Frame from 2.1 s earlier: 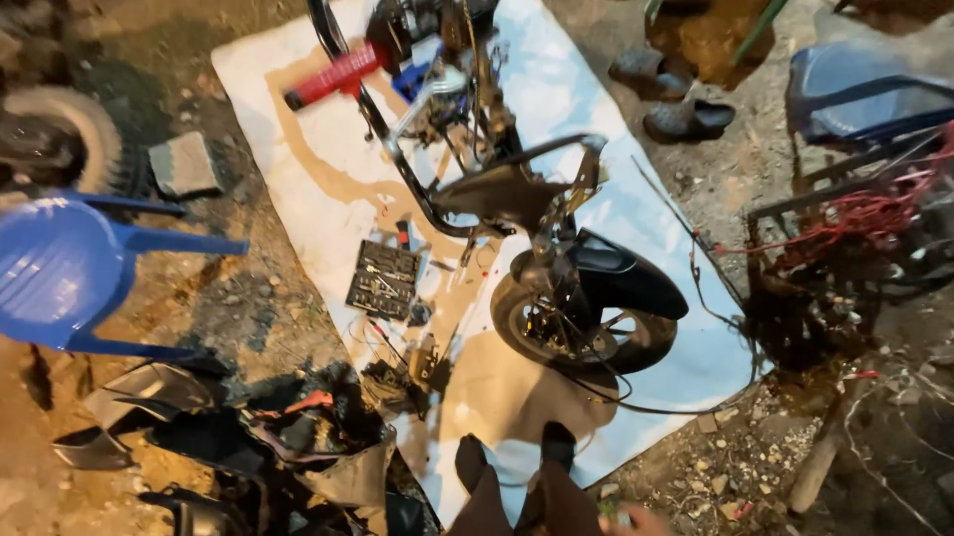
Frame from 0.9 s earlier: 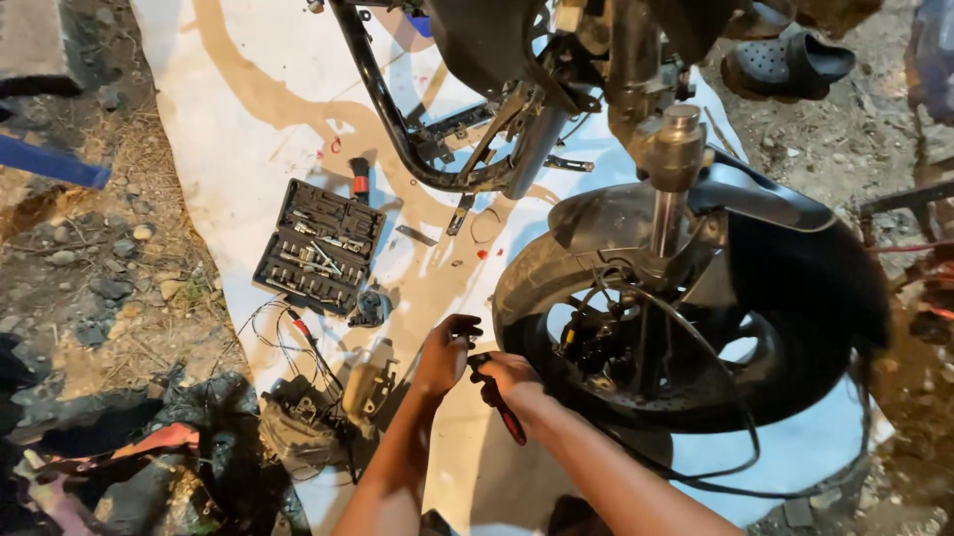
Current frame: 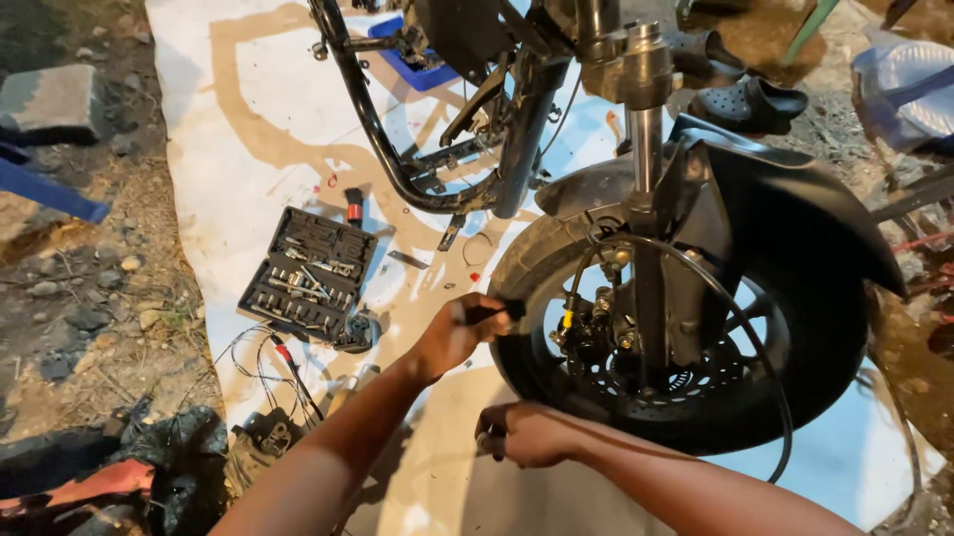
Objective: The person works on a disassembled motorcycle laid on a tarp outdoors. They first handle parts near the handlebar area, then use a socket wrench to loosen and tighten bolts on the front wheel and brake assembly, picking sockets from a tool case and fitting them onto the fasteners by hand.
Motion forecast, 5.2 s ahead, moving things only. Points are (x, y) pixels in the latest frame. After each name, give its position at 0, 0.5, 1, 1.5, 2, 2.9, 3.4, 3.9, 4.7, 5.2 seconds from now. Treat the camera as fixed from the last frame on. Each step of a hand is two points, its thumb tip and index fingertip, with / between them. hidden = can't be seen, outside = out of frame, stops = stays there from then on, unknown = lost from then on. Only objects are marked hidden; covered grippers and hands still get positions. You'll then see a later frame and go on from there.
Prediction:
ratchet wrench with red and black handle: (492, 436) (493, 444) (494, 438) (491, 439) (491, 443) (486, 446) (506, 402) (491, 380) (444, 347) (460, 349)
chrome socket: (504, 317) (539, 314) (552, 319) (556, 319) (559, 320) (509, 310) (468, 308) hidden hidden hidden
left hand: (505, 317)/(503, 312) (534, 316)/(539, 305) (545, 323)/(552, 311) (551, 324)/(553, 313) (558, 322)/(551, 312) (500, 279)/(509, 327) (471, 299)/(464, 319) (440, 351)/(447, 338) (408, 329)/(410, 319) (354, 312)/(346, 312)
right hand: (484, 444)/(483, 443) (491, 458)/(491, 452) (494, 448)/(493, 440) (489, 451)/(491, 447) (489, 455)/(491, 451) (482, 457)/(485, 453) (485, 375)/(476, 377) (478, 339)/(469, 348) (419, 319)/(421, 319) (438, 318)/(437, 326)

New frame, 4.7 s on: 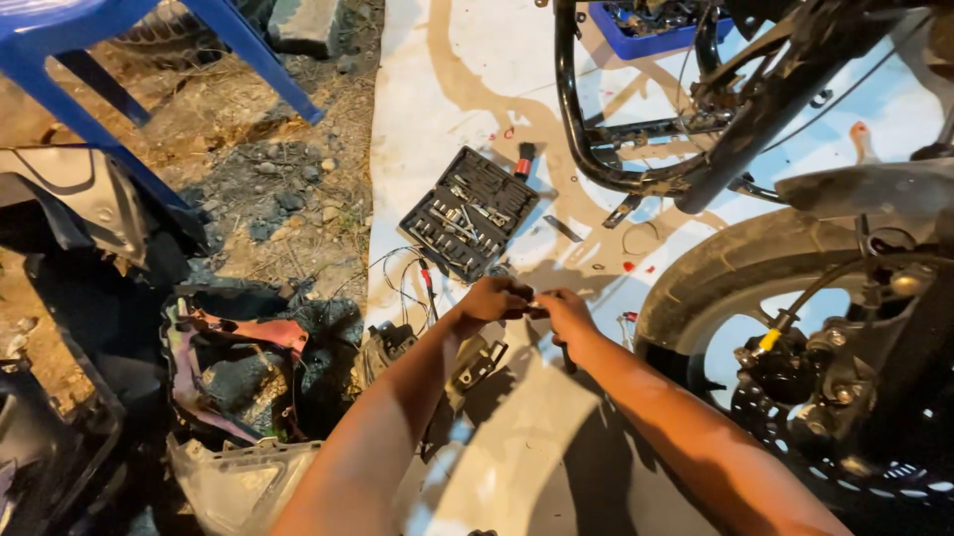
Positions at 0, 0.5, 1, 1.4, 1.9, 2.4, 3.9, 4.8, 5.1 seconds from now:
black socket set case: (468, 214) (468, 214) (468, 214) (468, 214) (468, 214) (468, 214) (468, 214) (448, 200) (457, 225)
small black motorcycle part: (502, 274) (502, 274) (486, 273) (503, 266) (513, 269) (504, 273) (513, 273) (548, 252) (548, 252)
left hand: (525, 302)/(528, 293) (481, 269)/(472, 267) (482, 276)/(471, 258) (485, 265)/(498, 259) (486, 251)/(499, 270) (487, 249)/(500, 267) (514, 288)/(506, 258) (447, 280)/(453, 268) (467, 295)/(462, 286)
right hand: (538, 295)/(540, 297) (556, 301)/(552, 308) (559, 298)/(553, 305) (554, 305)/(548, 316) (552, 304)/(548, 308) stops

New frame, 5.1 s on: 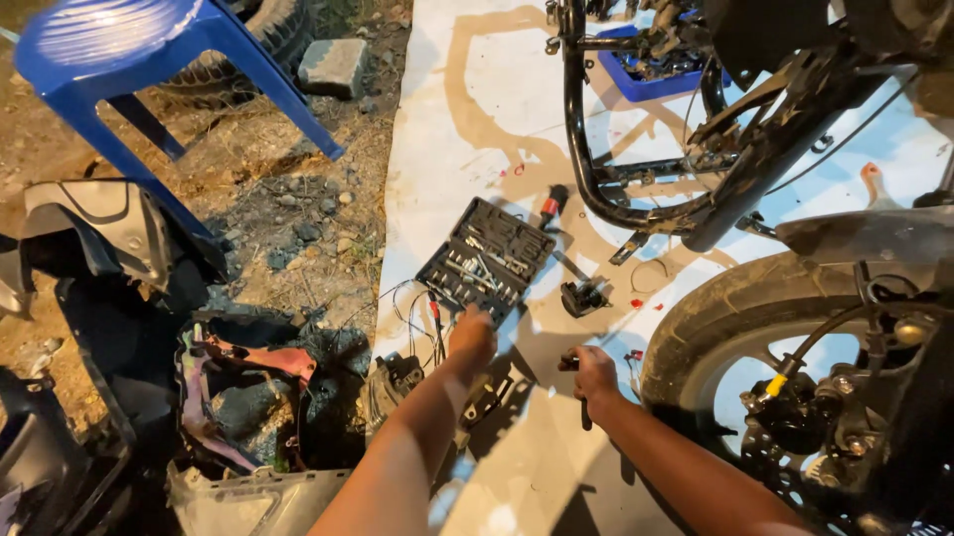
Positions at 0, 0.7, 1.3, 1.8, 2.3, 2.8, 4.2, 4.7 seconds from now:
ratchet wrench with red and black handle: (580, 389) (588, 385) (572, 377) (554, 365) (556, 369) (560, 366) (562, 377) (566, 398)
black socket set case: (486, 264) (507, 301) (499, 322) stops
chrome extension bar: hidden hidden hidden hidden hidden (460, 303) (460, 295) (477, 322)
left hand: (491, 333)/(488, 324) (542, 380)/(535, 377) (486, 301)/(486, 290) (495, 310)/(498, 296) (498, 310)/(500, 303) (473, 317)/(475, 299) (483, 338)/(469, 324) (499, 314)/(500, 304)
right hand: (576, 347)/(572, 350) (581, 344)/(577, 347) (561, 335)/(561, 341) (526, 338)/(524, 323) (538, 341)/(533, 330) (542, 337)/(540, 328) (543, 348)/(538, 339) (545, 358)/(544, 359)

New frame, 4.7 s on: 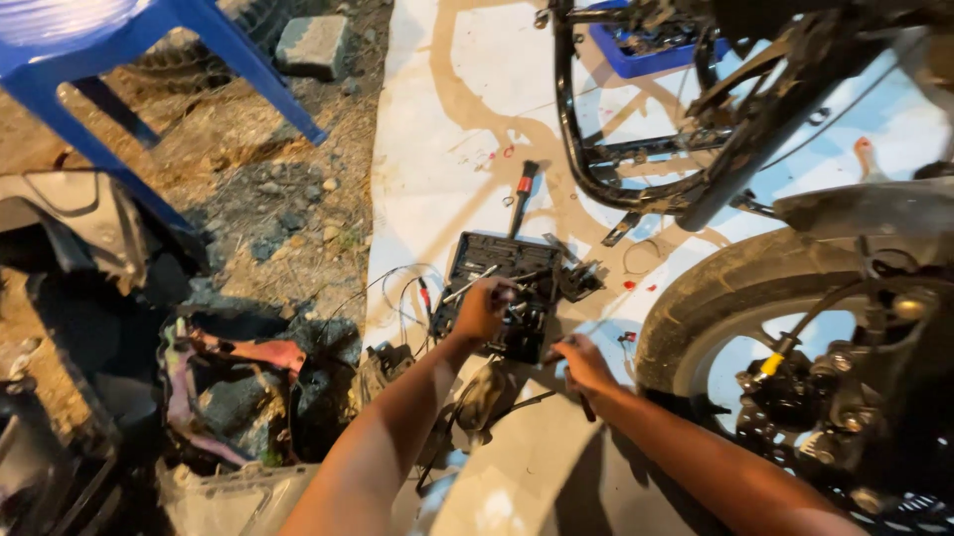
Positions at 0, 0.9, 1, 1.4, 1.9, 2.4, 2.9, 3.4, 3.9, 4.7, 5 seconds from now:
ratchet wrench with red and black handle: (577, 384) (757, 443) (761, 461) (785, 501) (797, 498) (799, 497) (797, 483) (775, 498) (736, 518) outside (746, 534)
chrome socket: (504, 295) (702, 373) (715, 384) (733, 431) (745, 443) (746, 450) (757, 445) (746, 463) (737, 490) (762, 527) (776, 534)
left hand: (512, 299)/(514, 288) (683, 362)/(699, 362) (694, 373)/(705, 372) (713, 412)/(733, 397) (724, 433)/(745, 423) (731, 444)/(748, 432) (746, 445)/(756, 429) (737, 450)/(741, 452) (727, 496)/(744, 487) (744, 529)/(775, 529) outside/(788, 534)
right hand: (558, 344)/(556, 344) (747, 425)/(735, 419) (747, 449)/(738, 435) (767, 490)/(773, 470) (781, 492)/(802, 465) (778, 491)/(797, 467) (794, 474)/(809, 456) (767, 488)/(782, 473) (721, 512)/(742, 494) (733, 532)/(716, 507) (739, 526)/(728, 523)

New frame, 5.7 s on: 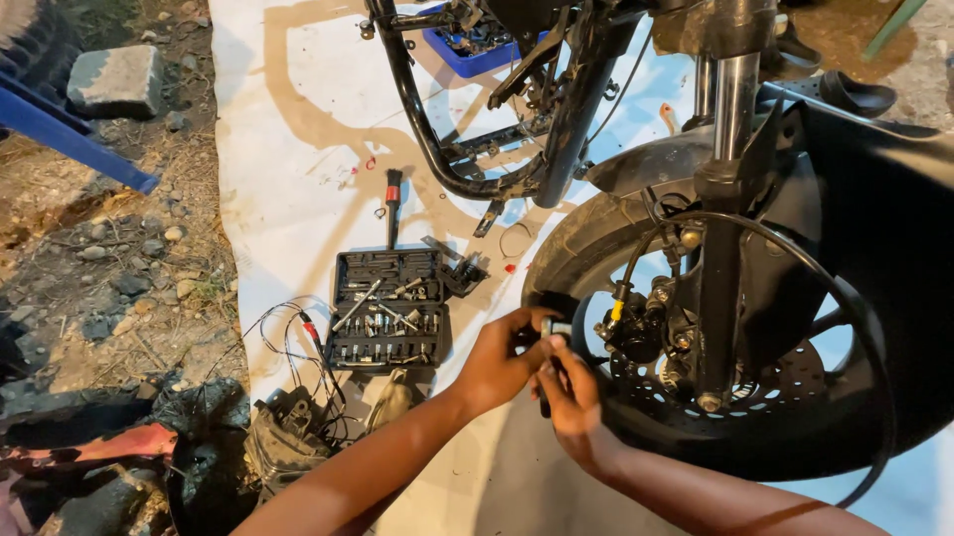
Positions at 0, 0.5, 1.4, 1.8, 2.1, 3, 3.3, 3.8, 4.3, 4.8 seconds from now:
ratchet wrench with red and black handle: (549, 366) (546, 361) (532, 367) (504, 389) (495, 380) (496, 343) (498, 335) (502, 331) (504, 335) (493, 341)
chrome socket: (560, 329) (575, 317) (554, 332) (477, 373) (465, 362) hidden hidden hidden hidden hidden
left hand: (555, 343)/(558, 323) (582, 329)/(585, 307) (553, 340)/(554, 317) (483, 359)/(489, 362) (463, 359)/(473, 367) (406, 320)/(401, 314) (330, 288)/(329, 283) (328, 290)/(326, 285) (369, 309)/(357, 294) (377, 306)/(366, 300)
right hand: (543, 369)/(542, 344) (553, 368)/(537, 357) (523, 372)/(514, 360) (501, 384)/(508, 396) (484, 354)/(491, 381) (490, 315)/(495, 340) (493, 306)/(492, 330) (497, 300)/(496, 323) (497, 306)/(498, 328) (486, 311)/(488, 335)

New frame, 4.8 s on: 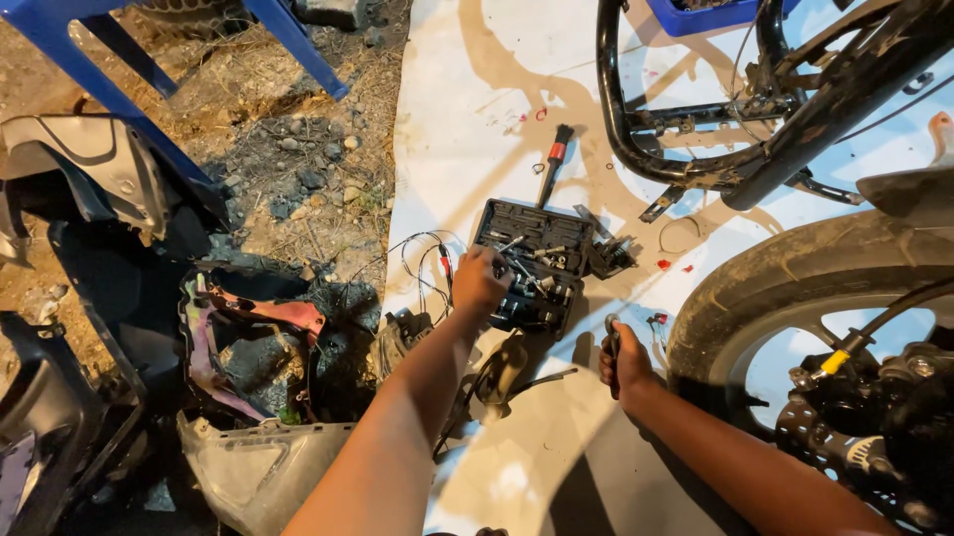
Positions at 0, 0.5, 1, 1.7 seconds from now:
ratchet wrench with red and black handle: (613, 356) (613, 364) (670, 388) (675, 428)
chrome socket: hidden (561, 294) (630, 341) (650, 391)
left hand: (511, 276)/(502, 266) (562, 305)/(557, 285) (617, 343)/(625, 327) (642, 394)/(646, 383)
right hand: (617, 323)/(609, 347) (620, 329)/(608, 362) (680, 358)/(666, 404) (678, 393)/(670, 435)

